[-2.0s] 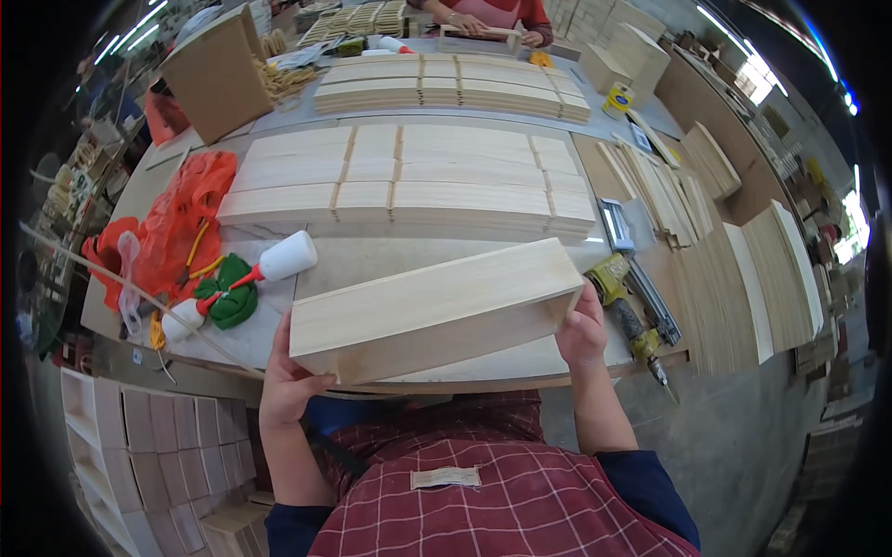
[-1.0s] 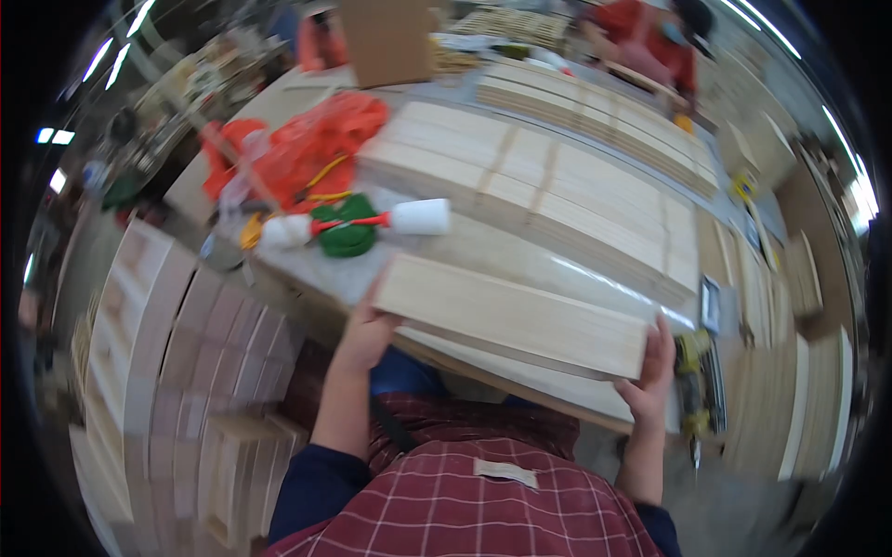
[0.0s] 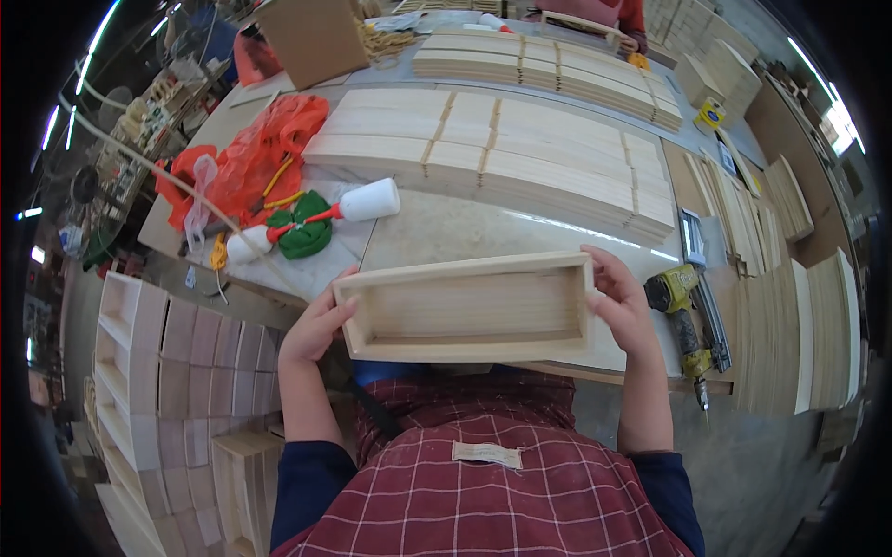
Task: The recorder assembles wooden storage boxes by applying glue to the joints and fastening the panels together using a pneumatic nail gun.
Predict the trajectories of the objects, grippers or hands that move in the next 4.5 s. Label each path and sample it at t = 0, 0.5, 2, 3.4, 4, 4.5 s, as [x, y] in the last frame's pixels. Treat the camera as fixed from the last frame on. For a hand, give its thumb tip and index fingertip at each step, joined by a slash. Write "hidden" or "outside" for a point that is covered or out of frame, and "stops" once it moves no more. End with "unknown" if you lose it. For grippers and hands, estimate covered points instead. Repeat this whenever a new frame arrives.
open rectangular wooden box: [467, 308] [468, 297] [467, 299] [465, 301] [482, 295] [471, 290]
left hand: [351, 302]/[351, 271] [363, 283]/[372, 276] [375, 278]/[360, 262] [361, 306]/[371, 297] [465, 345]/[462, 314] [414, 322]/[409, 322]
right hand: [582, 307]/[582, 257] [572, 284]/[570, 276] [599, 261]/[591, 261] [584, 322]/[582, 304] [589, 311]/[589, 293] [580, 297]/[586, 278]

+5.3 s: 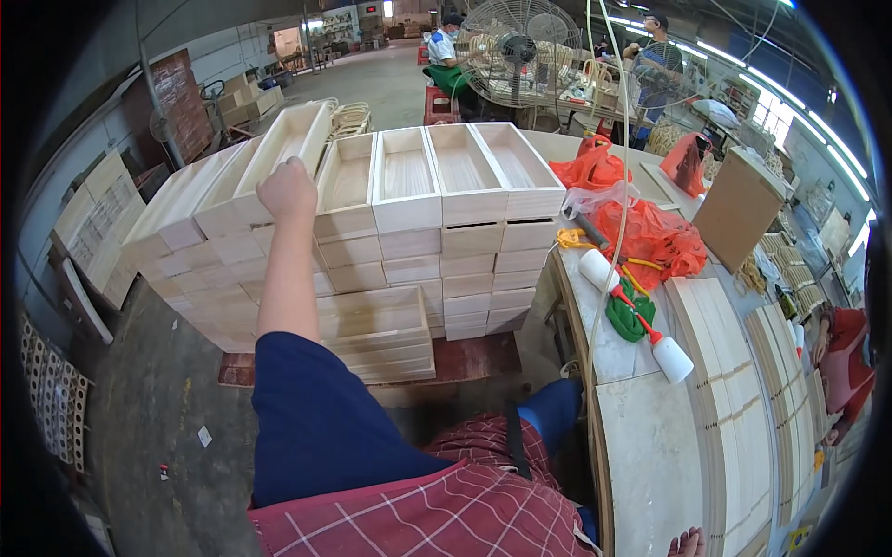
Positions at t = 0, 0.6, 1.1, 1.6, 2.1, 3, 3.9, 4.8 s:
open rectangular wooden box: [288, 150] [288, 166] [290, 166] [320, 161] hidden hidden hidden hidden
white glue bottle with red nozzle: [601, 272] [601, 272] [601, 272] [601, 272] [601, 272] [601, 272] [630, 272] outside
left hand: [300, 174]/[298, 174] [298, 167]/[298, 166] [307, 176]/[294, 162] [564, 308]/[574, 270] [615, 460]/[635, 445] [618, 461]/[635, 449] [627, 274]/[632, 249] [731, 526]/[741, 512]
right hand: [695, 536]/[699, 531] [685, 543]/[691, 536] [680, 540]/[685, 535] [678, 548]/[684, 543] outside [664, 526]/[666, 524] [650, 538]/[657, 536] unknown

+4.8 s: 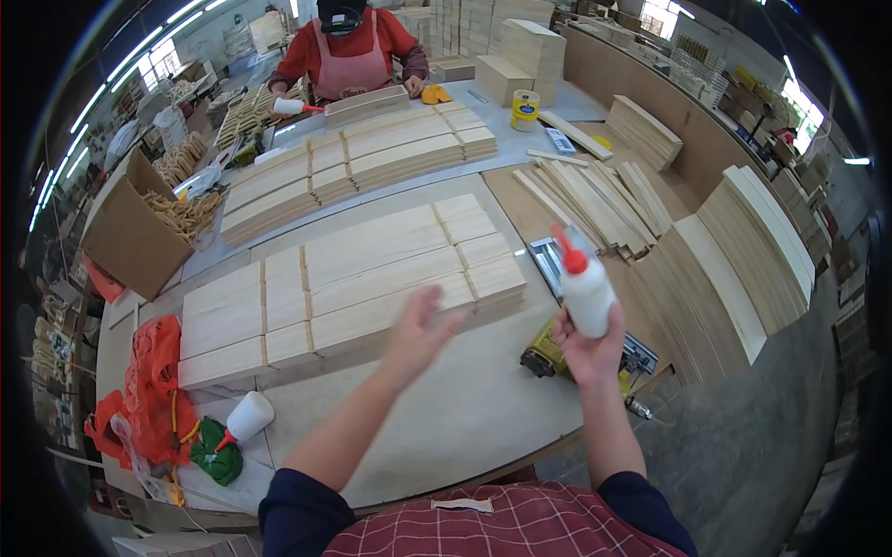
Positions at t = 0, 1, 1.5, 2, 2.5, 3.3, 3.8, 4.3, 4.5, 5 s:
white glue bottle with red nozzle: [585, 290] [521, 213] [512, 216] [513, 209] [504, 215] [547, 217] [511, 226] [508, 227] [539, 219] [557, 202]
left hand: [454, 316]/[438, 289] [265, 286]/[239, 285] [262, 285]/[231, 285] [262, 288]/[239, 283] [258, 290]/[239, 282] [434, 293]/[416, 244] unknown
right hand: [617, 304]/[583, 292] [537, 212]/[524, 215] [527, 217]/[517, 216] [527, 209]/[514, 210] [517, 212]/[507, 213] [569, 213]/[556, 210] [529, 219]/[524, 221] [524, 220]/[522, 218] [555, 215]/[545, 216] [562, 201]/[565, 195]

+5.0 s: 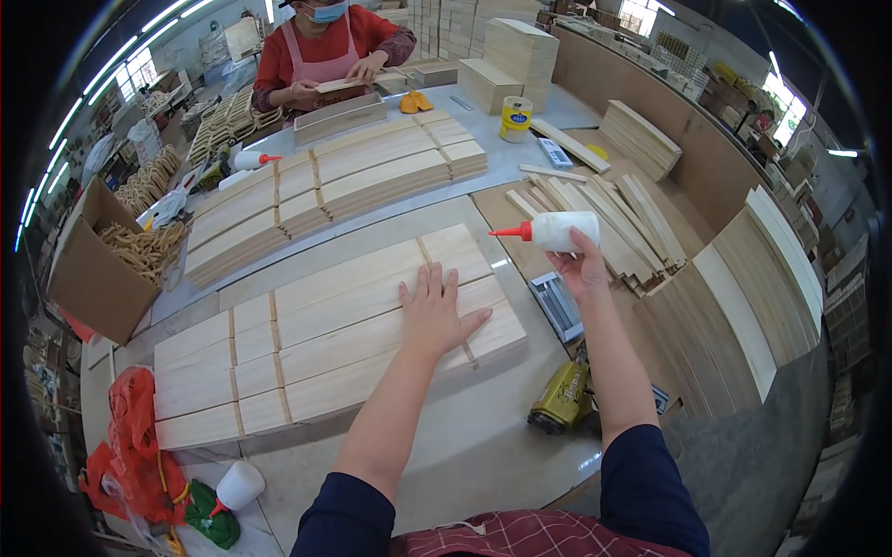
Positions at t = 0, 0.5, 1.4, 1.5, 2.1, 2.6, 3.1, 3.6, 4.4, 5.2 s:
white glue bottle with red nozzle: [562, 231] [545, 234] [527, 217] [526, 218] [529, 226] [542, 242] [556, 258] [571, 261] [572, 285] [604, 325]
left hand: [486, 313]/[450, 270] [444, 257]/[412, 231] [453, 270]/[432, 243] unknown
right hand: [569, 232]/[570, 223] [557, 231]/[554, 222] [527, 209]/[545, 209] [528, 208]/[543, 209] [532, 216]/[544, 219] [549, 230]/[555, 233] [562, 249]/[569, 251] [583, 251]/[581, 251] [583, 275]/[580, 274] [616, 316]/[613, 310]

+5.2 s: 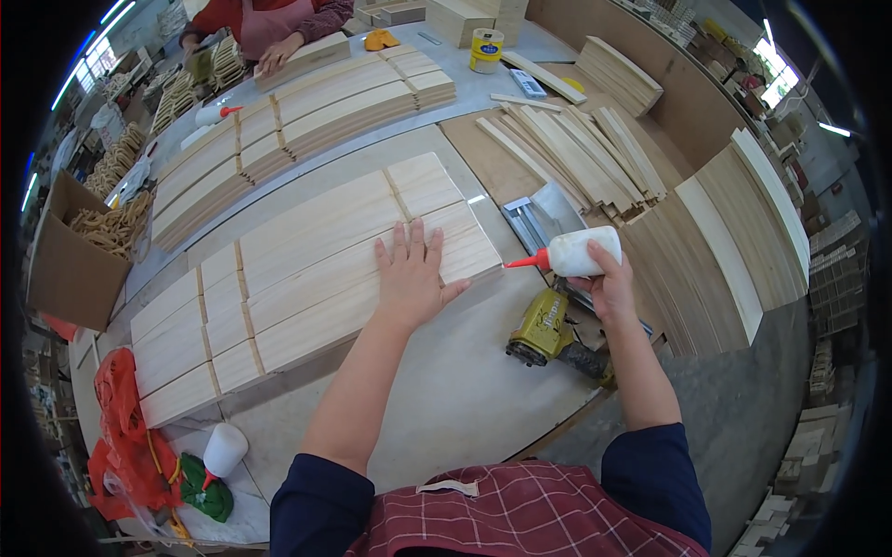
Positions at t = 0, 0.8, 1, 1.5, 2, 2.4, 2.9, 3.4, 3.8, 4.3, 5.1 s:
white glue bottle with red nozzle: [581, 252] [443, 154] [438, 152] [446, 175] [454, 202] [445, 166] [441, 168] [440, 174] [448, 187] [469, 196] [475, 213]
left hand: [465, 281]/[434, 230] [386, 323]/[336, 269] stops
right hand: [594, 242]/[590, 237] [439, 151]/[474, 136] [431, 149]/[464, 133] [440, 181]/[472, 152] [446, 214]/[479, 172] [431, 173]/[472, 141] [436, 179]/[473, 145] [434, 182]/[467, 153] [446, 198]/[473, 161] [468, 209]/[491, 169] [471, 215]/[502, 184]

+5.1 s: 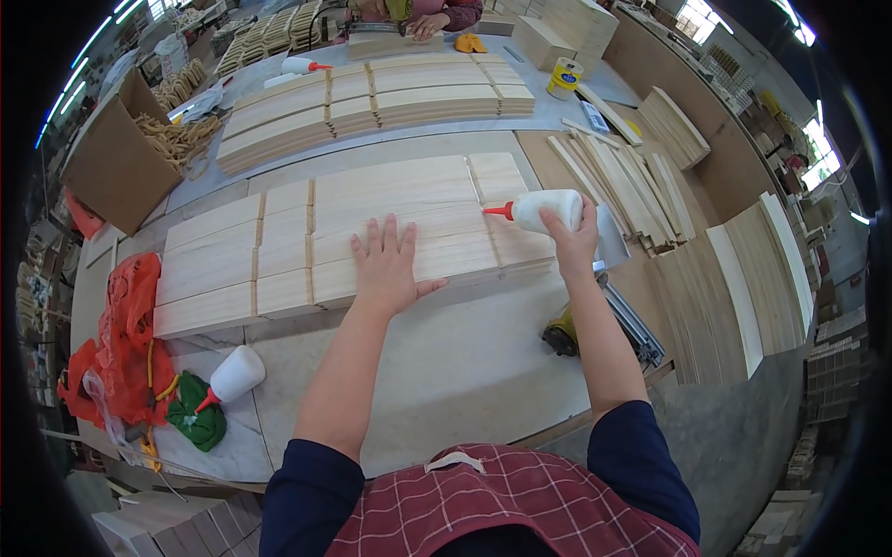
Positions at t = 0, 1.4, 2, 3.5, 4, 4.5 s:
white glue bottle with red nozzle: [544, 210] [437, 203] [358, 162] [371, 213] [373, 235] [379, 275]
right hand: [542, 210]/[570, 193] [445, 202]/[456, 183] [345, 161]/[383, 141] [360, 212]/[399, 184] [364, 238]/[398, 206] [373, 284]/[405, 242]

